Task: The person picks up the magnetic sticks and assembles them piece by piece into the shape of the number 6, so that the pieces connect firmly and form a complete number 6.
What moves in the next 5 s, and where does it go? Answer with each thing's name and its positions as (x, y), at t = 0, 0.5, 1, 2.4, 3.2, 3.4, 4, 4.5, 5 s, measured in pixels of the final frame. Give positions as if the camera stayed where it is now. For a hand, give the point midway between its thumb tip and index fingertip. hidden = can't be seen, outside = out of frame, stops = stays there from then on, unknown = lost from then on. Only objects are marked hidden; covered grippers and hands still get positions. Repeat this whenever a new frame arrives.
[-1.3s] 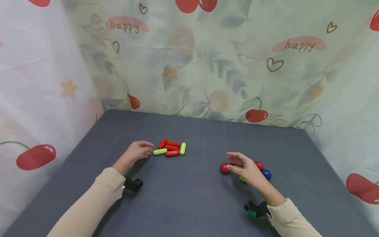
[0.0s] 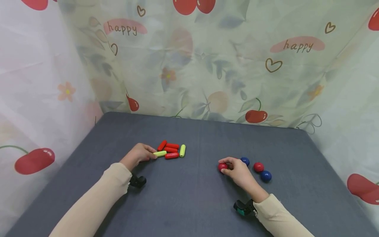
yellow-green magnetic stick: (159, 153) (159, 154) (159, 150) (195, 163) stops
red magnetic ball: (223, 168) (223, 167) (223, 167) (223, 167) (223, 167) (223, 167) (219, 167) (211, 164) (207, 163)
left hand: (158, 154) (157, 154) (158, 150) (193, 162) stops
right hand: (219, 164) (219, 164) (219, 164) (219, 164) (219, 164) (219, 164) (215, 164) (208, 161) (204, 160)

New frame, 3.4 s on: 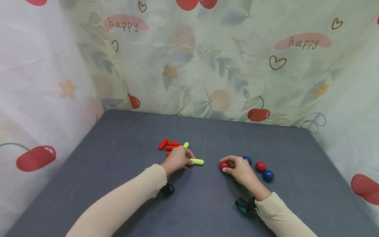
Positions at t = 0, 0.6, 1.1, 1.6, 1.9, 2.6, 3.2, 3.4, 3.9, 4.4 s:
red magnetic ball: (224, 167) (221, 166) (212, 163) (209, 162) stops
right hand: (221, 164) (217, 163) (209, 160) (206, 159) (206, 159) (205, 160) (205, 160) (205, 160) (205, 159) (215, 154)

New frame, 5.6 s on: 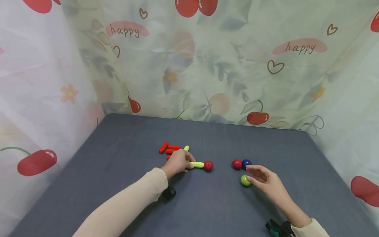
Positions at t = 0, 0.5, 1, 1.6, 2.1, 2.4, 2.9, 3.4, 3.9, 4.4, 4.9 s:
green magnetic ball: (246, 180) (246, 181) (244, 184) (244, 183) (244, 183) (244, 182) (244, 181) (242, 170) (228, 162) (213, 164) (203, 174)
right hand: (244, 169) (244, 176) (241, 180) (240, 181) (240, 180) (240, 180) (239, 178) (237, 168) (225, 160) (210, 162) (200, 172)

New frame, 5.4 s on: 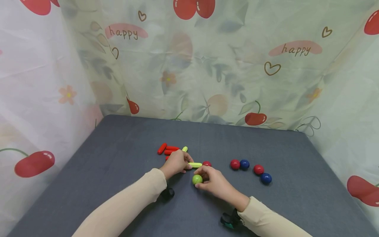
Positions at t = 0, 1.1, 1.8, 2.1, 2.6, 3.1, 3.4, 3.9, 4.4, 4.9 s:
right hand: (194, 178) (194, 178) (195, 178) (194, 178) (196, 175) (204, 156) (203, 158) (203, 162) stops

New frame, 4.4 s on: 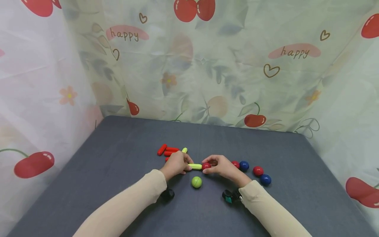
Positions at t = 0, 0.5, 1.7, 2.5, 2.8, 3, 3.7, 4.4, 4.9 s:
green magnetic ball: (197, 182) (197, 182) (197, 182) (197, 182) (197, 182) (197, 181) (190, 173) (182, 164) (182, 164)
left hand: (193, 165) (192, 165) (200, 176) (200, 179) (200, 179) (200, 179) (193, 169) (184, 160) (185, 161)

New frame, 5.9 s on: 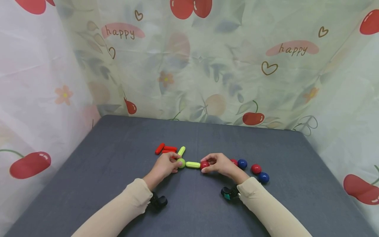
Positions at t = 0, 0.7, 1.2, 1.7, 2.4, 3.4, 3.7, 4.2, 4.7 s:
left hand: (182, 159) (183, 159) (183, 159) (183, 159) (173, 148) (161, 145) (161, 146) stops

